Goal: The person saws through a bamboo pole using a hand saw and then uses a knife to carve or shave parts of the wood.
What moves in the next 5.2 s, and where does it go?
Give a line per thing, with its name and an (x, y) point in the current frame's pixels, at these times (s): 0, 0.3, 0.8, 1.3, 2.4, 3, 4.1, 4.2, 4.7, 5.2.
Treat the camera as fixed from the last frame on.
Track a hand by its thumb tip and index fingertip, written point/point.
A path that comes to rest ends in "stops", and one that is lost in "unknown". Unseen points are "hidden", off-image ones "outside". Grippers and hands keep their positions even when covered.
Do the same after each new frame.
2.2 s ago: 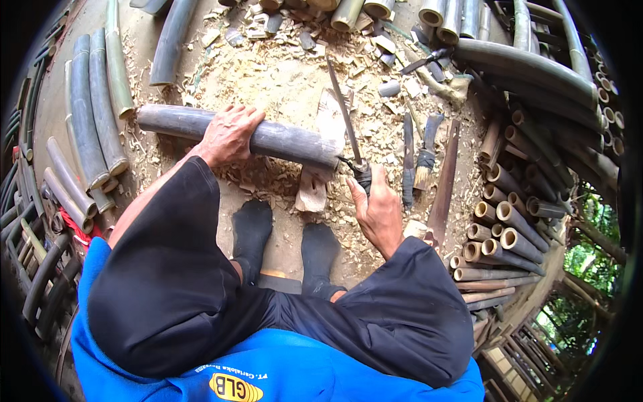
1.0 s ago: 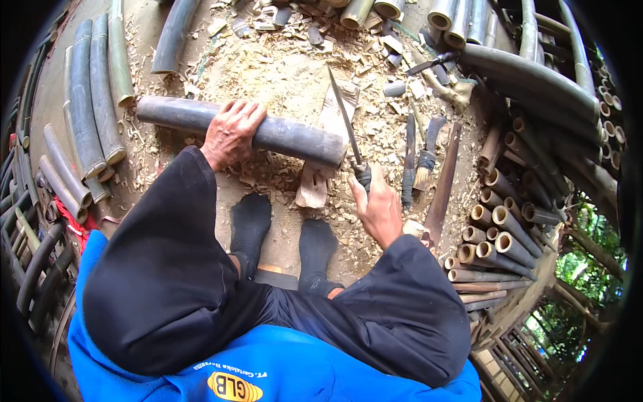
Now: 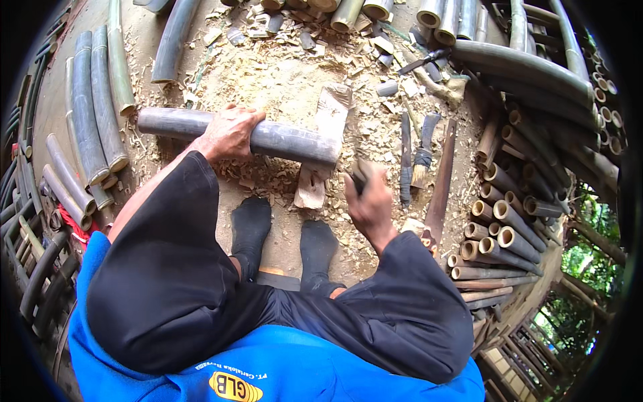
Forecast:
machete with black wrapped handle: (358, 146) (348, 119) (337, 128) (338, 125) (358, 136) (343, 138) (367, 136) (335, 129) (335, 126) (344, 117)

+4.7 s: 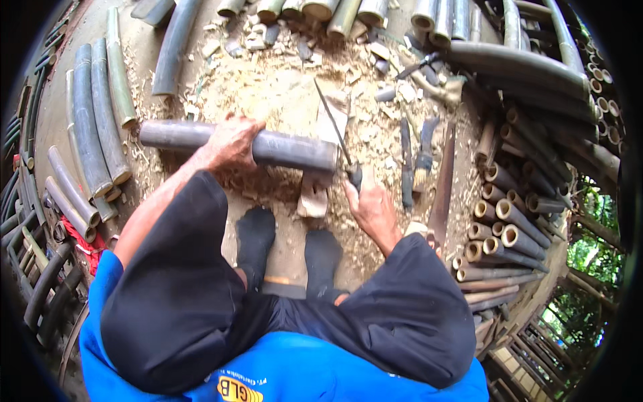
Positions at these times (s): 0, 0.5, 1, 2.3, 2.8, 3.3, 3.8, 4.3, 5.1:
dark bamboo pole section: (239, 144) (237, 146) (237, 146) (237, 150) (238, 150) (243, 148) (240, 149) (239, 150) (247, 62)
machete with black wrapped handle: (339, 135) (348, 125) (361, 117) (350, 125) (353, 126) (368, 157) (352, 145) (350, 150) (377, 196)
left hand: (249, 166)/(257, 133) (251, 163)/(257, 132) (254, 159)/(258, 130) (248, 160)/(259, 128) (246, 152)/(259, 129) (250, 153)/(262, 127) (260, 159)/(263, 128) (252, 162)/(256, 129) (254, 57)/(257, 52)
right hand: (349, 183)/(363, 171) (355, 179)/(369, 165) (351, 188)/(369, 162) (353, 189)/(369, 172) (350, 190)/(370, 170) (353, 185)/(367, 172) (359, 187)/(372, 178) (352, 193)/(365, 185) (313, 185)/(349, 162)

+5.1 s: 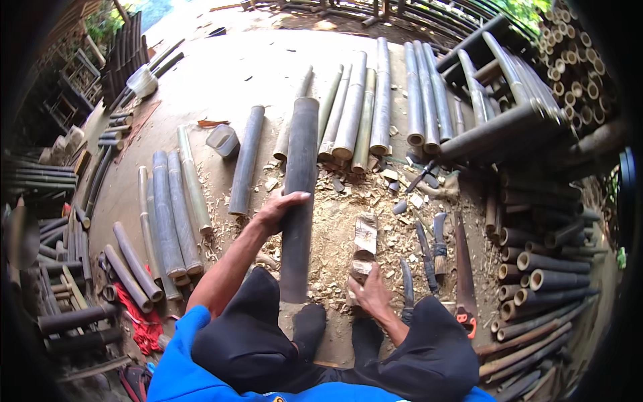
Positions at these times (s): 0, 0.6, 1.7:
dark bamboo pole section: (299, 196) (283, 202) (359, 247)
pale wooden chopping block: (364, 251) (348, 232) (361, 195)
left hand: (305, 193)/(305, 188) (284, 184)/(285, 188) (360, 263)/(344, 257)
right hand: (354, 286)/(381, 265) (365, 265)/(380, 237) (393, 223)/(395, 193)

